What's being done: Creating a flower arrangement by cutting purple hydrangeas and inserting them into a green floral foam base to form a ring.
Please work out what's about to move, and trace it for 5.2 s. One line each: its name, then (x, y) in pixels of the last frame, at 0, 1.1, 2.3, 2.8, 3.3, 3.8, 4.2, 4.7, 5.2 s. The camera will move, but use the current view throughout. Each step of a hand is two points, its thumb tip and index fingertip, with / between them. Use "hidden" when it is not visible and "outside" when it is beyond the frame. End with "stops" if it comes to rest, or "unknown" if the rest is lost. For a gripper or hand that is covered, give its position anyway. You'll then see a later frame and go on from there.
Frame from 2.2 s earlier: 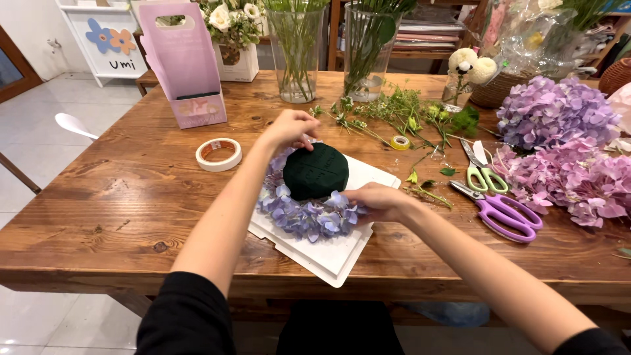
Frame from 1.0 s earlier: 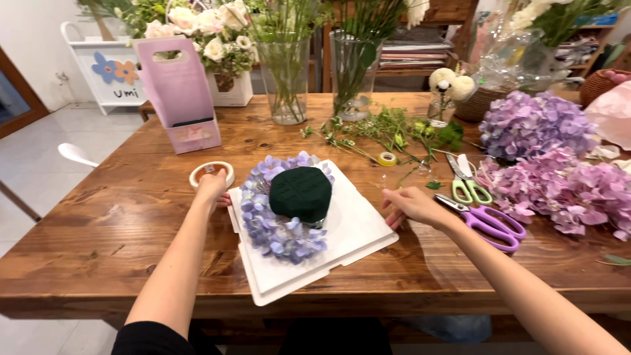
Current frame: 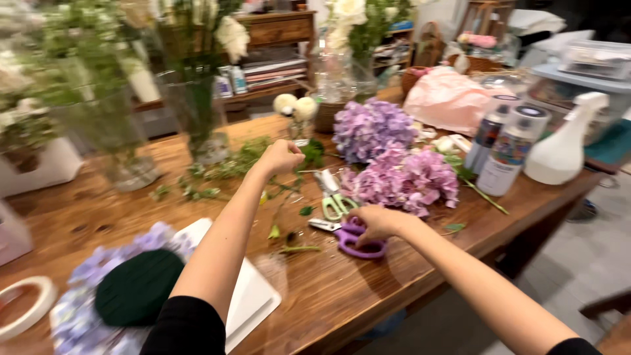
purple-handled scissors: (353, 237) (418, 144) (421, 123) (423, 125) (409, 133) (398, 158) (387, 167) (371, 182) (377, 171)
large purple hydrangea head: (373, 130) (373, 130) (368, 180) (373, 180) (356, 177) (362, 184) (350, 200) (323, 217) (333, 201)
left hand: (303, 160)/(303, 159) (351, 117)/(349, 115) (368, 160)/(340, 163) (360, 158)/(351, 161) (344, 142)/(335, 151) (326, 166)/(320, 178) (303, 167)/(301, 182) (279, 167)/(277, 172) (341, 175)/(332, 169)
right hand: (356, 243)/(347, 224) (407, 136)/(408, 140) (413, 106)/(416, 114) (413, 108)/(416, 116) (395, 115)/(398, 124) (387, 145)/(396, 157) (370, 155)/(385, 165) (357, 169)/(375, 177) (359, 169)/(363, 167)

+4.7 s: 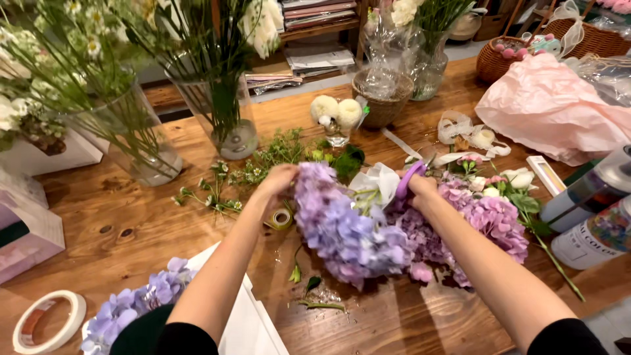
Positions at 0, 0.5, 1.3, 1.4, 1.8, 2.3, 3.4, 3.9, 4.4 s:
purple-handled scissors: (409, 179) (419, 203) (409, 250) (408, 250) (399, 243) (394, 236) (394, 238) (382, 198) (403, 224)
large purple hydrangea head: (347, 227) (359, 225) (334, 237) (330, 240) (324, 224) (328, 226) (332, 228) (340, 178) (349, 210)
lavender-blue hydrangea cluster: hidden hidden hidden hidden hidden hidden (338, 236) (265, 187) (304, 259)
left hand: (306, 164)/(303, 166) (374, 187)/(365, 174) (338, 218)/(350, 213) (335, 222)/(349, 219) (336, 201)/(338, 201) (345, 203)/(342, 201) (346, 193)/(350, 198) (252, 141)/(252, 150) (298, 228)/(287, 227)
right hand: (395, 169)/(415, 178) (396, 207)/(402, 197) (405, 226)/(384, 254) (403, 226)/(381, 252) (393, 221)/(375, 245) (396, 220)/(379, 230) (372, 229)/(373, 231) (371, 190)/(372, 187) (382, 235)/(389, 223)

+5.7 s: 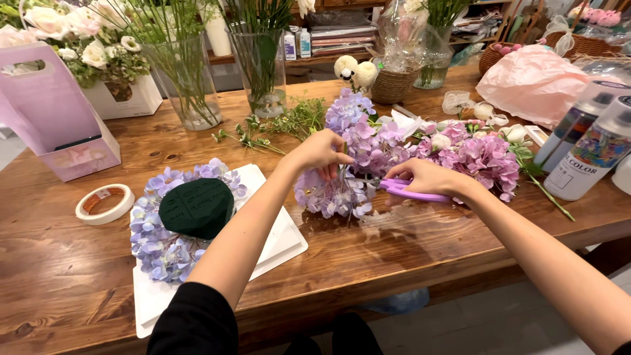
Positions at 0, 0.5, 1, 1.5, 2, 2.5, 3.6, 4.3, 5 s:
purple-handled scissors: (402, 188) (401, 187) (394, 182) (388, 180) (374, 221) (360, 219) stops
lavender-blue hydrangea cluster: (333, 191) (339, 191) (340, 182) (339, 182) (327, 175) stops
small lavender hydrangea sprig: hidden hidden hidden hidden (309, 152) (285, 163) (282, 180) (252, 243) (252, 236)
left hand: (352, 162)/(343, 163) (357, 167)/(349, 166) (356, 161)/(352, 154) (347, 170)/(343, 169) (305, 139)/(303, 142) (277, 147)/(274, 156) (220, 136)/(223, 141) (123, 185)/(136, 189) (148, 200)/(157, 200)
right hand: (385, 209)/(382, 191) (386, 207)/(384, 194) (378, 197)/(379, 193) (369, 188)/(384, 199) (359, 239)/(355, 226) (329, 203)/(328, 198) (272, 167)/(273, 165) (231, 241)/(235, 249) (230, 235)/(234, 240)

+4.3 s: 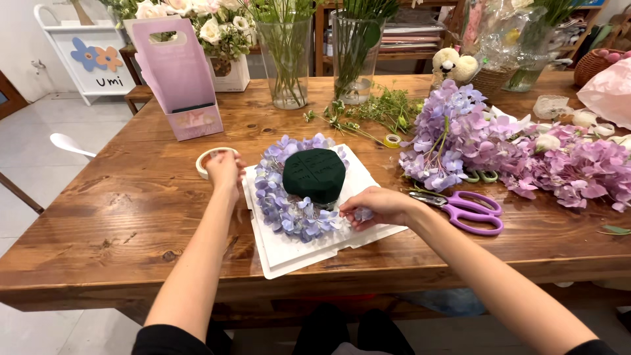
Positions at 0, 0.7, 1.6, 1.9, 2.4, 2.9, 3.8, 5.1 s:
purple-handled scissors: (460, 209) (460, 209) (460, 209) (460, 209) (460, 209) (460, 209) (460, 209) (480, 199)
lavender-blue hydrangea cluster: (434, 160) (434, 160) (434, 160) (434, 160) (434, 160) (434, 160) (434, 160) (430, 146)
left hand: (230, 149)/(239, 154) (246, 165)/(252, 167) (248, 166)/(254, 168) (248, 167)/(254, 168) (249, 166)/(255, 168) (250, 166)/(255, 167) (242, 146)/(247, 150) (428, 130)/(423, 131)
right hand: (340, 208)/(342, 216) (335, 204)/(337, 210) (334, 202)/(336, 208) (334, 204)/(335, 209) (333, 203)/(337, 210) (331, 201)/(337, 207) (361, 187)/(362, 178) (483, 214)/(468, 187)

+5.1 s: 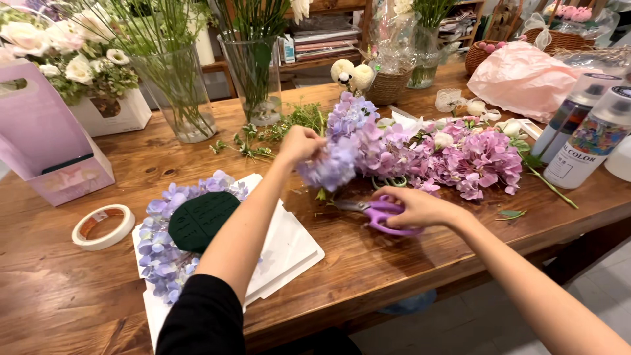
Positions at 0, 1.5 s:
purple-handled scissors: (383, 213) (373, 191)
lavender-blue hydrangea cluster: (328, 165) (316, 180)
left hand: (330, 145)/(327, 146) (315, 161)/(319, 146)
right hand: (387, 229)/(371, 201) (357, 167)/(361, 204)

